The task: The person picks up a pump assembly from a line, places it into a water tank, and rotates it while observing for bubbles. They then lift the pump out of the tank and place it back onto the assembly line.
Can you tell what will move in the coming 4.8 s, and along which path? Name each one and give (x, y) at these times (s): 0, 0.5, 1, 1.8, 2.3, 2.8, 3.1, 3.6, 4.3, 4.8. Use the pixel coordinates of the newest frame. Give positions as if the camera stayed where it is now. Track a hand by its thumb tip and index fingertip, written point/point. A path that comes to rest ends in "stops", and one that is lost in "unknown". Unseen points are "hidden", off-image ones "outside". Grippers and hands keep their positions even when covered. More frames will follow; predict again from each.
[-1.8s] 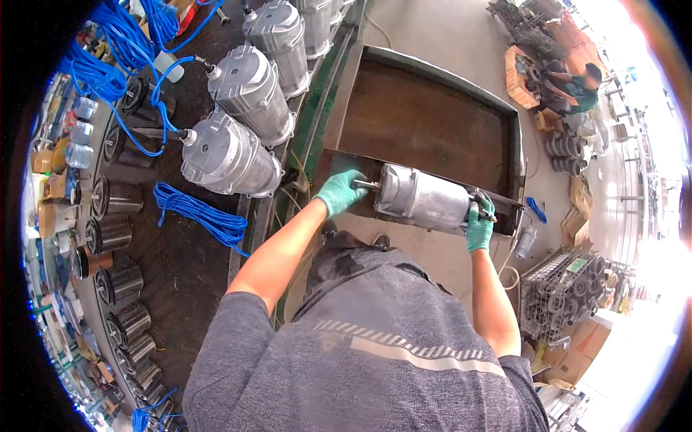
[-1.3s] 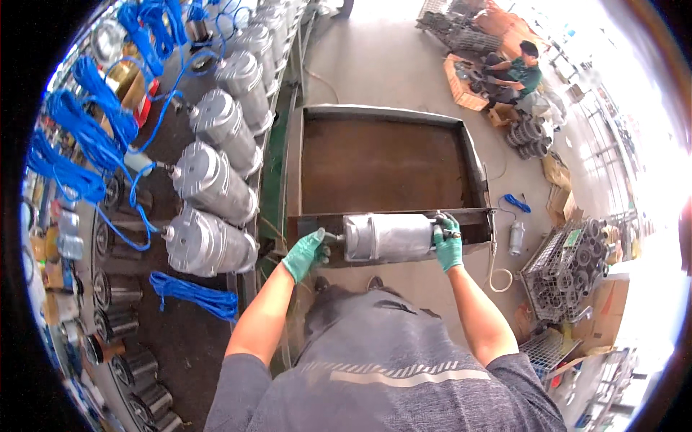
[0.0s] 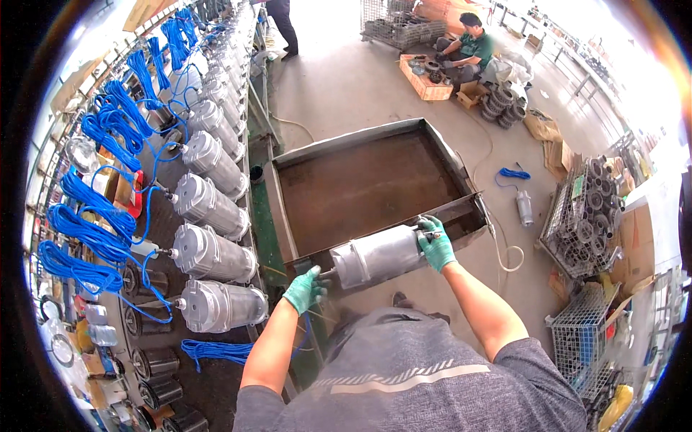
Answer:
metal air nozzle on hose: (487, 215) (487, 215) (487, 215) (487, 215) (474, 202) (380, 279) (313, 310) (310, 313) (310, 309) (312, 306)
left hand: (318, 269)/(324, 276) (326, 285)/(314, 281) (316, 272)/(320, 273) (287, 290)/(280, 283) (313, 292)/(306, 279) (333, 253)/(339, 246) (276, 280)/(288, 282) (296, 273)/(304, 280) (304, 274)/(311, 282) (303, 274)/(310, 282)
right hand: (419, 234)/(418, 222) (420, 235)/(418, 223) (419, 237)/(418, 223) (454, 240)/(457, 220) (468, 220)/(466, 223) (388, 286)/(387, 271) (436, 252)/(447, 229) (420, 235)/(420, 224) stops

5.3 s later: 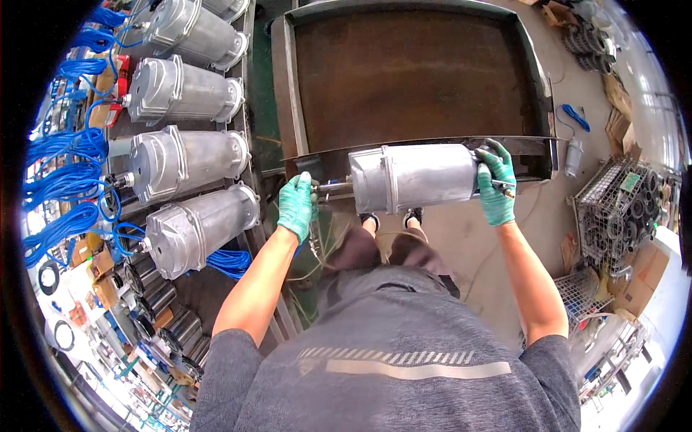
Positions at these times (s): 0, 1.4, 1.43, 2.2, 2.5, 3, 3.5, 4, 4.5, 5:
silver pump assembly with blue cable: (415, 176) (418, 178) (418, 178) (418, 178) (418, 176) (440, 172) (449, 98) (413, 99) (402, 96) (402, 95)
metal air nozzle on hose: (313, 230) (544, 214) (554, 212) (556, 162) (555, 179) stops
left hand: (306, 173)/(314, 183) (502, 216)/(503, 204) (493, 216)/(494, 205) (288, 211)/(273, 203) (316, 231)/(302, 219) (297, 203)/(308, 212) (332, 117)/(327, 119) (334, 112)/(328, 123) (336, 119)/(330, 130) (336, 121)/(328, 132)
right hand: (483, 166)/(477, 153) (542, 236)/(548, 227) (551, 232)/(556, 226) (550, 175)/(555, 166) (488, 185)/(489, 158) (519, 151)/(507, 145) (500, 79)/(490, 78) (458, 98)/(448, 93) (467, 95)/(459, 90) (466, 94)/(461, 90)

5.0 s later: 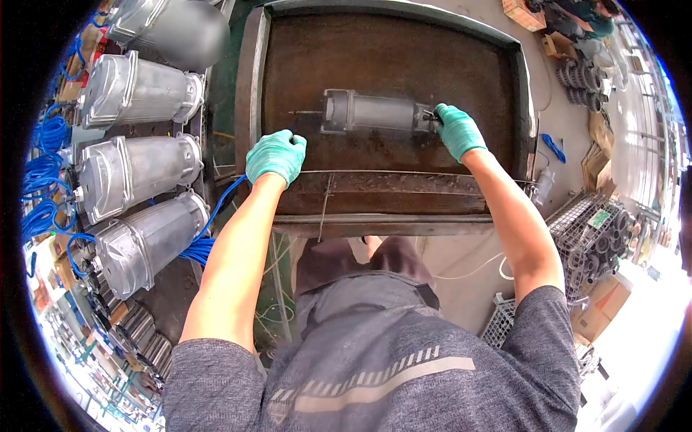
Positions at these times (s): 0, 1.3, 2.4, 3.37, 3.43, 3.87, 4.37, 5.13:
right hand: (444, 120)/(439, 114) (510, 135)/(510, 147) stops

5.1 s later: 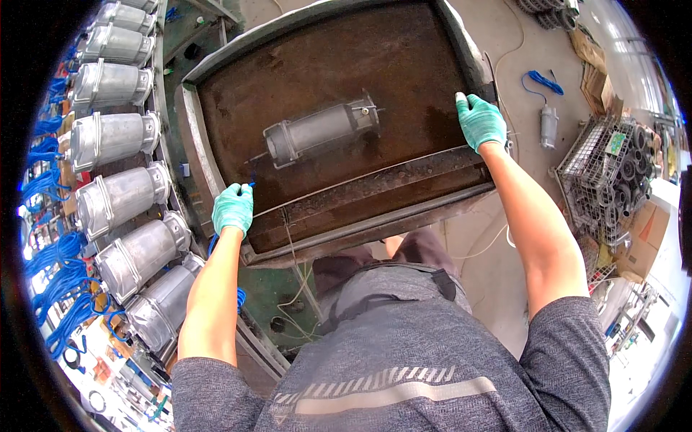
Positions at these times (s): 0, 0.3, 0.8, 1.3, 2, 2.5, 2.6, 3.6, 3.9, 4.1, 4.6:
left hand: (246, 185)/(241, 190) (246, 185)/(240, 191) (246, 185)/(241, 192) (246, 185)/(241, 192) (246, 185)/(241, 193) (246, 185)/(240, 192) (246, 185)/(241, 192) (246, 185)/(241, 191) (246, 184)/(240, 191) (245, 185)/(240, 191) (290, 153)/(281, 146)

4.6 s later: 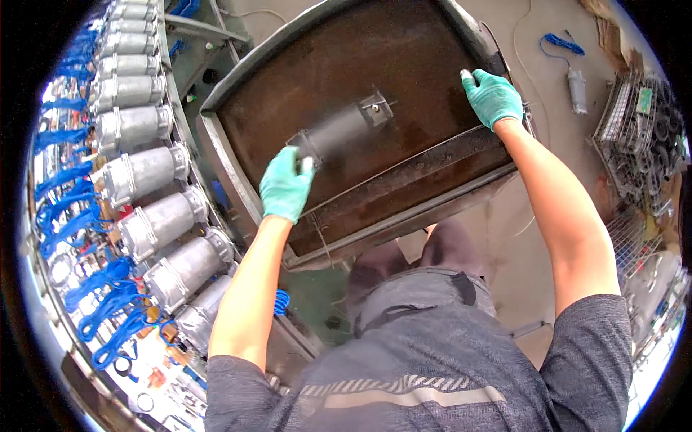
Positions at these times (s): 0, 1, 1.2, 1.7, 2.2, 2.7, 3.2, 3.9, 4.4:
silver pump assembly with blue cable: (338, 132) (347, 136) (347, 136) (346, 141) (352, 147) (340, 140) (339, 149) (335, 154) (332, 155)
left hand: (309, 161)/(299, 156) (351, 118)/(334, 123) (346, 122)/(330, 126) (345, 126)/(330, 130) (359, 126)/(344, 131) (375, 118)/(363, 124) (268, 153)/(266, 152) (283, 207)/(275, 202) (260, 195)/(263, 202)
right hand: (464, 72)/(477, 85) (466, 69)/(472, 82) (466, 69)/(472, 84) (466, 68)/(475, 82) (469, 73)/(474, 81) (415, 108)/(414, 91) (387, 120)/(383, 109) (395, 115)/(397, 103) (393, 112)/(396, 102)

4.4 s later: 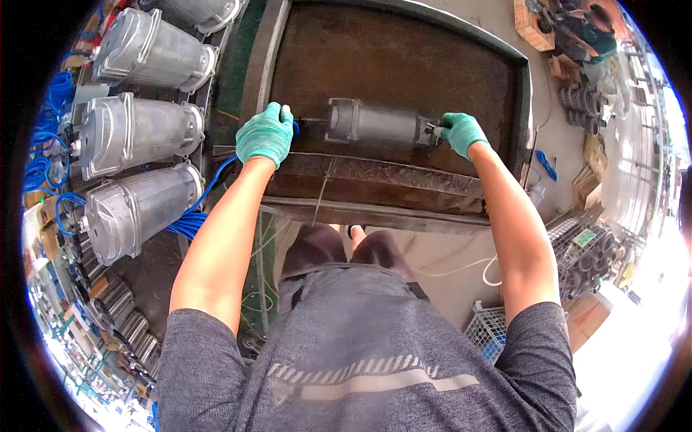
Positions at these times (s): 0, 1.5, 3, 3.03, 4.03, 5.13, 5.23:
silver pump assembly with blue cable: (378, 124) (378, 124) (491, 143) (491, 145) (372, 223) (375, 199) (371, 199)
left hand: (285, 107)/(274, 115) (288, 104)/(277, 115) (341, 155)/(329, 121) (343, 160)/(330, 130) (169, 235)/(188, 248) (238, 221)/(221, 199) (259, 216)/(241, 185)
right hand: (438, 130)/(442, 125) (438, 134)/(442, 126) (603, 144)/(591, 132) (606, 148)/(594, 136) (451, 204)/(447, 198) stops

